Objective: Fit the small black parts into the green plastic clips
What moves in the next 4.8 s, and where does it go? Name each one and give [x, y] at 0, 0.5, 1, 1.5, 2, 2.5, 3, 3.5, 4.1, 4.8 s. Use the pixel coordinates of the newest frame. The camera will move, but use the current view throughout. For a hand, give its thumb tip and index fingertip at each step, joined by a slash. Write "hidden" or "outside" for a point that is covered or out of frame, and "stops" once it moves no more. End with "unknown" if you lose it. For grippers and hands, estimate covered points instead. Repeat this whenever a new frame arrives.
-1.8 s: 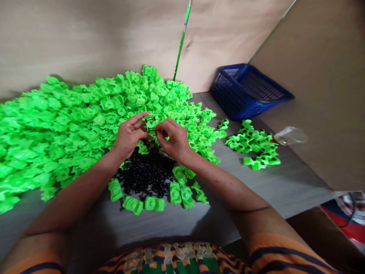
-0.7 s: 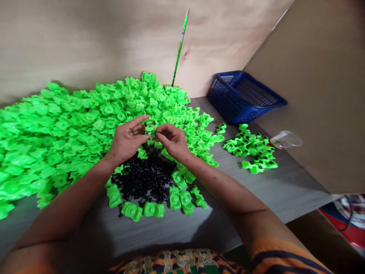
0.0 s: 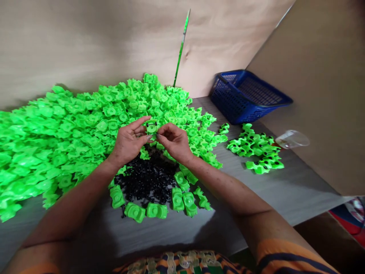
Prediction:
green plastic clip: [152, 129] [135, 120] [137, 125] [130, 119] [144, 127] [145, 128] [145, 125] [150, 127] [149, 127] [154, 132]
left hand: [156, 138]/[152, 117] [140, 123]/[134, 110] [140, 123]/[136, 113] [134, 113]/[130, 107] [145, 128]/[143, 116] [148, 132]/[146, 118] [149, 131]/[144, 117] [150, 136]/[148, 116] [149, 133]/[147, 116] [153, 133]/[152, 122]
right hand: [151, 134]/[159, 135] [149, 146]/[149, 148] [149, 152]/[149, 155] [148, 155]/[139, 152] [146, 165]/[145, 168] [148, 164]/[151, 166] [157, 143]/[157, 143] [155, 140]/[155, 132] [153, 141]/[154, 133] [149, 144]/[152, 136]

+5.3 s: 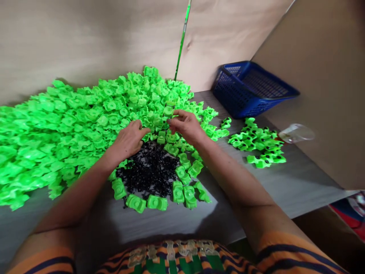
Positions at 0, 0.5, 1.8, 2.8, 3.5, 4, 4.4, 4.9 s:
green plastic clip: [168, 113] hidden [256, 118] stops
green plastic clip: hidden [149, 133] [151, 125] [151, 126] [150, 122] [150, 125] [144, 118] [138, 114]
left hand: [140, 137]/[149, 131] [151, 136]/[152, 130] [155, 130]/[154, 114] [154, 122]/[156, 118] [151, 118]/[152, 113] [151, 121]/[153, 115] [144, 113]/[144, 107] [141, 122]/[138, 103]

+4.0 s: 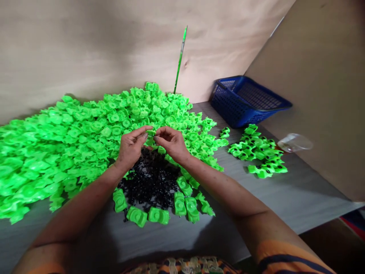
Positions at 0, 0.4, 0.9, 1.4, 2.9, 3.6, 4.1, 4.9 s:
green plastic clip: [151, 137] [145, 131] [138, 126] [144, 130] [150, 132] stops
left hand: [151, 134]/[153, 128] [145, 127]/[145, 121] [142, 134]/[139, 116] [144, 141]/[143, 118] [158, 143]/[148, 118] [156, 144]/[149, 120] [157, 141]/[149, 120] [153, 137]/[149, 120]
right hand: [148, 137]/[155, 137] [150, 136]/[156, 136] [148, 164]/[147, 166] [152, 168]/[148, 168] [150, 130]/[160, 137] [152, 132]/[159, 139] stops

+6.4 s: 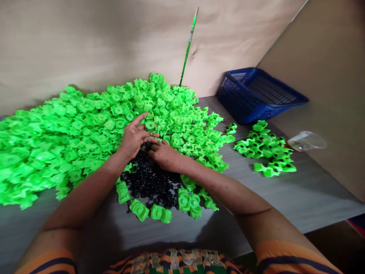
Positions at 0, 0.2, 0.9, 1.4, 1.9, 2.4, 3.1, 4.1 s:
green plastic clip: [150, 123] [151, 123] [147, 125] [145, 130] [141, 136] [144, 134] [139, 139] [142, 132]
green plastic clip: hidden hidden hidden hidden hidden [157, 127] [149, 124] [157, 125]
left hand: [153, 132]/[149, 112] [152, 135]/[150, 112] [154, 125]/[147, 116] [151, 130]/[150, 117] [153, 127]/[145, 131] [164, 130]/[153, 125] [149, 126]/[147, 116] [154, 131]/[154, 121]
right hand: [155, 157]/[151, 157] [156, 158]/[150, 160] [154, 161]/[150, 164] [160, 140]/[159, 140] [162, 142]/[159, 140] [158, 135]/[158, 136] [162, 142]/[160, 145] [164, 126]/[167, 130]

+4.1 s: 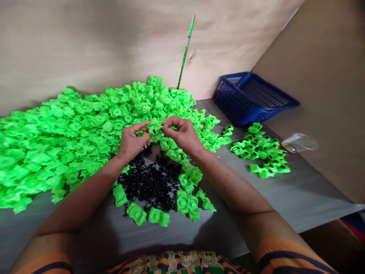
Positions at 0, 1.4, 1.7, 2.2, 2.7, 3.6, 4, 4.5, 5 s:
green plastic clip: [155, 127] [156, 133] [156, 133] [154, 134] [154, 136] [153, 132] stops
left hand: [152, 133]/[152, 123] [156, 134]/[157, 127] [158, 130]/[156, 128] [154, 131]/[154, 127] [154, 131]/[154, 128] [153, 128]/[151, 125] [150, 123]/[147, 122] stops
right hand: [162, 128]/[164, 131] [159, 130]/[162, 134] [158, 130]/[162, 134] [156, 130]/[160, 134] [156, 130]/[160, 135] [159, 154]/[156, 156] [162, 144]/[164, 146] [155, 134]/[160, 137] [154, 134]/[160, 137]

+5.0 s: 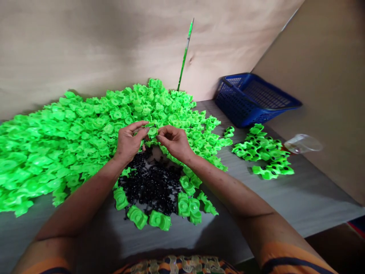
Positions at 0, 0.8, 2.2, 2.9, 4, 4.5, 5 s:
green plastic clip: [136, 133] [138, 134] [139, 135] [139, 133] [148, 134] [157, 144] [159, 132]
left hand: [152, 127]/[150, 123] [155, 133]/[152, 122] [153, 134]/[151, 118] [156, 134]/[152, 122] [157, 139]/[150, 121] [156, 135]/[154, 129] [154, 136]/[159, 127]
right hand: [155, 137]/[161, 139] [152, 133]/[160, 138] [156, 134]/[161, 137] [151, 135]/[159, 127] [153, 138]/[153, 130] [153, 127]/[148, 129] [155, 131]/[157, 125]

